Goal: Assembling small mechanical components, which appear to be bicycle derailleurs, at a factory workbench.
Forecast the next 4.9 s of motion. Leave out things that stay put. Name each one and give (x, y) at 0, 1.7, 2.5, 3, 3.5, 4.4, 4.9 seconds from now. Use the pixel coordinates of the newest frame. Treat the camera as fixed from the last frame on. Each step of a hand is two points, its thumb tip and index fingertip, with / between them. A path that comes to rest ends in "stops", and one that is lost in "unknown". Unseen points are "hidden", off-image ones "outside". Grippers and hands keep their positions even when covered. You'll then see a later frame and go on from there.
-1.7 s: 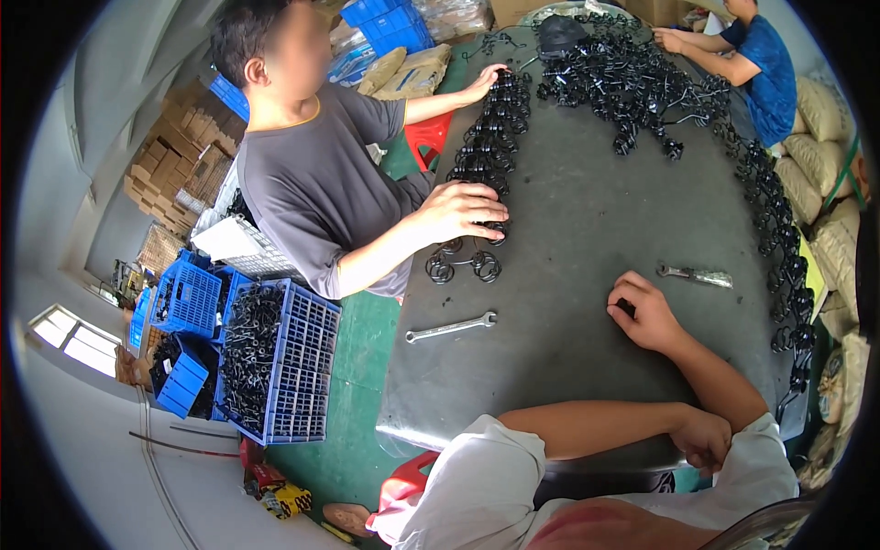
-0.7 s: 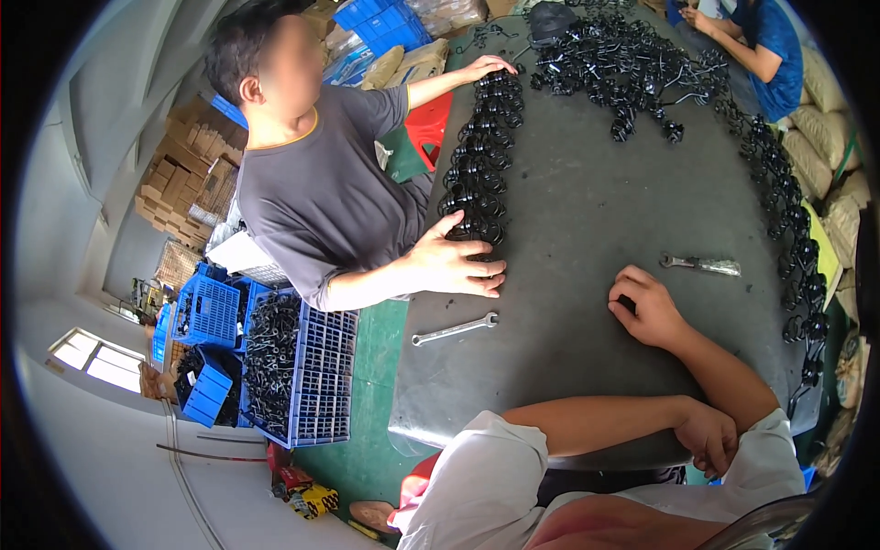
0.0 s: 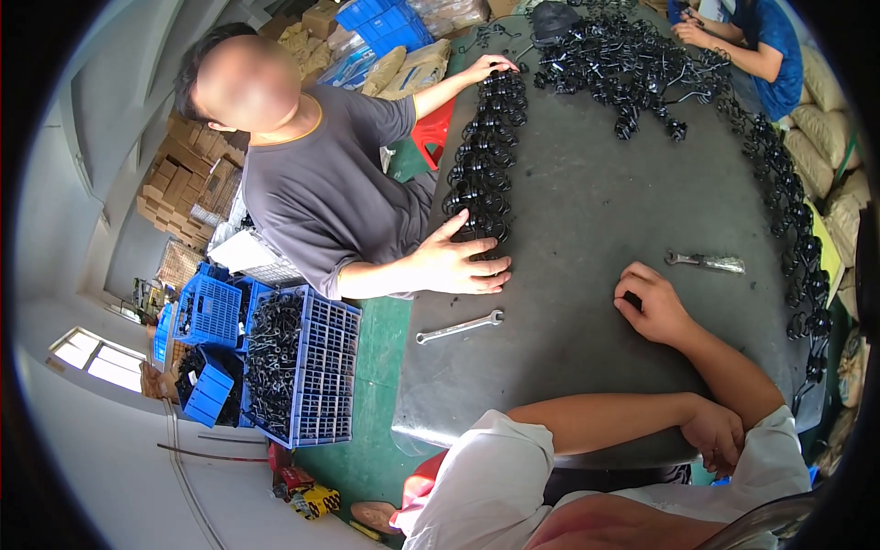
left hand: (734, 461)/(728, 474) (730, 467)/(722, 478) (720, 460)/(724, 471) (724, 452)/(747, 450) unknown
right hand: (621, 303)/(626, 297) (617, 304)/(621, 299) (632, 190)/(638, 171) (667, 136)/(674, 129) (700, 100)/(708, 80) (695, 90)/(699, 88) (688, 73)/(692, 76)

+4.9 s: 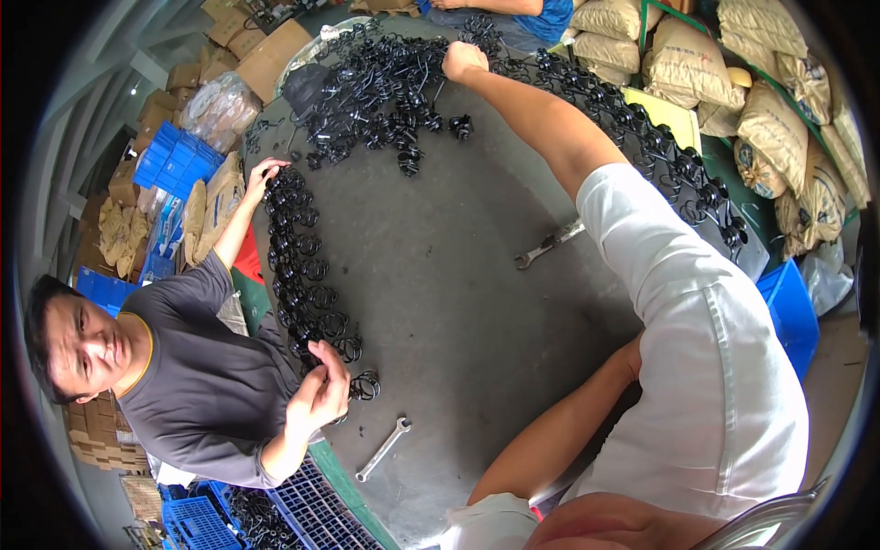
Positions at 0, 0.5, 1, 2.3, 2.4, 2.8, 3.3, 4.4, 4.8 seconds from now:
black wire frame with two coil springs: (443, 71) (442, 73) (448, 75) (436, 67) (422, 71) (389, 120) (499, 313) (506, 353) (506, 353)
wrench with taped handle: (553, 241) (553, 241) (553, 241) (553, 241) (553, 241) (553, 241) (553, 241) (570, 197) (573, 200)
left hand: (544, 351)/(577, 298) (434, 339)/(456, 279) (336, 331)/(345, 270) (377, 334)/(384, 273) (487, 335)/(505, 279) (690, 321)/(705, 307) (699, 335)/(691, 364) (698, 341)/(676, 362) (699, 337)/(683, 355)
right hand: (448, 60)/(454, 60) (442, 63)/(449, 61) (452, 67)/(455, 64) (436, 34)/(435, 35) (421, 40)/(421, 40) (410, 112)/(404, 109) (531, 288)/(523, 288) (573, 205)/(577, 190) (581, 207)/(581, 190)

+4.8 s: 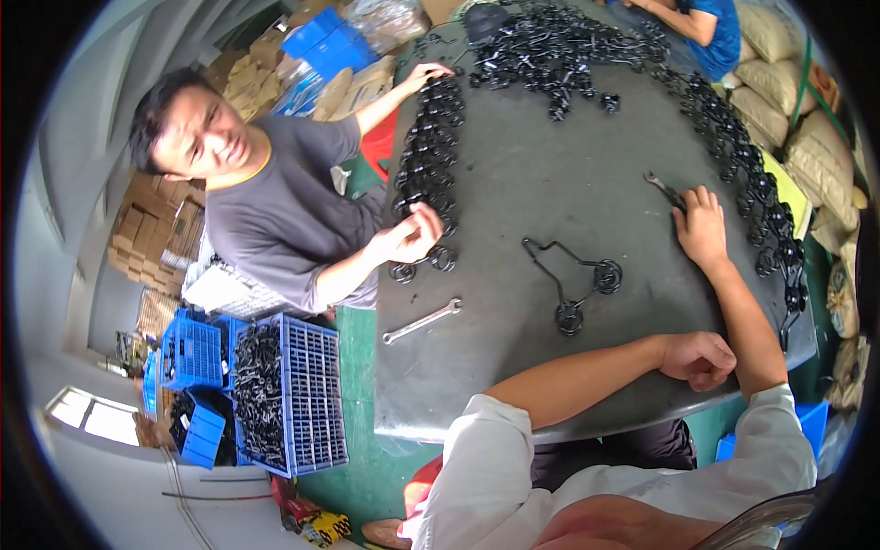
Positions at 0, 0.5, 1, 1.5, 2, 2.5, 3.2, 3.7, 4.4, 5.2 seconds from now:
black wire frame with two coil springs: (572, 279) (572, 279) (572, 279) (572, 279) (572, 279) (572, 279) (572, 279) (595, 292) (606, 264) (621, 258)
right hand: (680, 211)/(686, 197) (679, 210)/(684, 195) (686, 211)/(691, 196) (649, 224)/(662, 229) (650, 224)/(654, 222) (678, 251)/(678, 244) (622, 302)/(610, 286) (621, 328)/(611, 295) (629, 287)/(614, 245) (616, 114)/(630, 94)

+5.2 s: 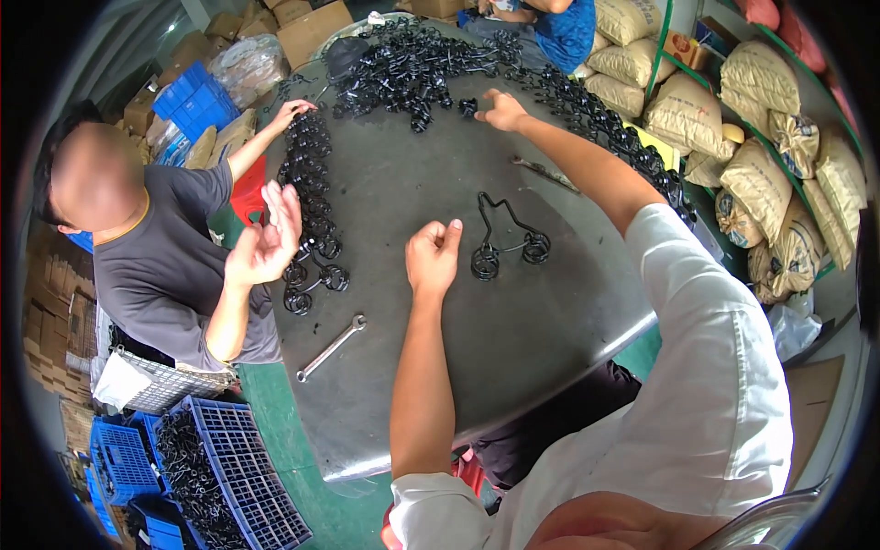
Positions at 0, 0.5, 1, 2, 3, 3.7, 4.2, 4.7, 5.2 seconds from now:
black metal clamp assembly: (467, 107) (453, 117) (497, 178) (528, 226) (528, 226) (539, 232) (544, 228) (540, 219) (541, 219)
left hand: (454, 223)/(441, 250) (458, 227)/(447, 253) (496, 242)/(476, 251) (492, 237)/(482, 217) (512, 244)/(491, 226) (523, 257)/(485, 226) (518, 247)/(493, 230) (486, 224)/(490, 224) unknown
right hand: (470, 120)/(480, 100) (452, 130)/(454, 105) (500, 180)/(495, 171) (522, 255)/(514, 247) (534, 228)/(531, 224) (530, 217)/(545, 253) (536, 217)/(536, 246) (535, 232)/(530, 218) (524, 229)/(527, 224)

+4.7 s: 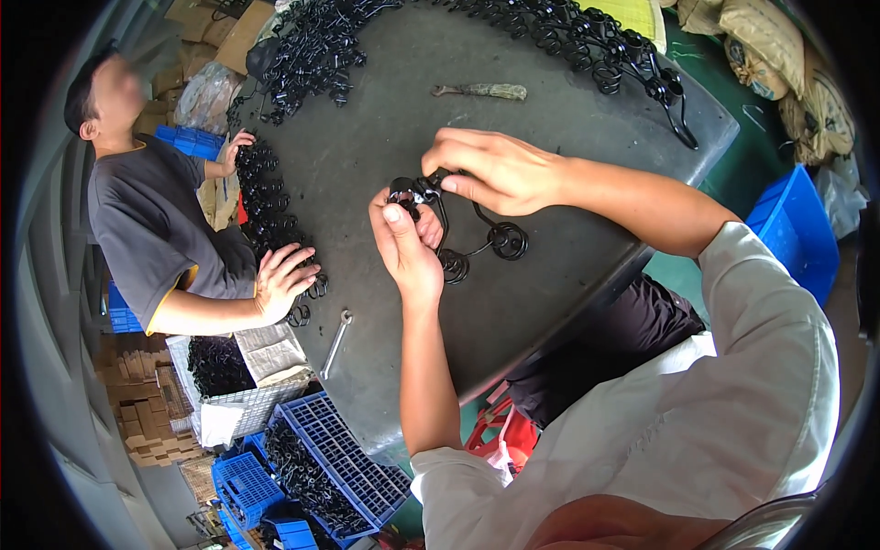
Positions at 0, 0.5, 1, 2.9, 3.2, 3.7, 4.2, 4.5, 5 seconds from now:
black metal clamp assembly: (411, 194) (413, 194) (418, 194) (404, 194) (409, 194) (414, 194) (398, 197) (405, 192) (428, 190)
small black clamp plate: hidden hidden hidden hidden hidden (433, 187) (488, 132) (498, 134) (515, 139)
right hand: (447, 187)/(438, 172) (440, 183)/(443, 175) (443, 187)/(442, 182) (503, 147)/(498, 139) (474, 164)/(465, 149) (444, 203)/(420, 177) (486, 151)/(474, 128) (491, 151)/(475, 123) (438, 211)/(404, 184)

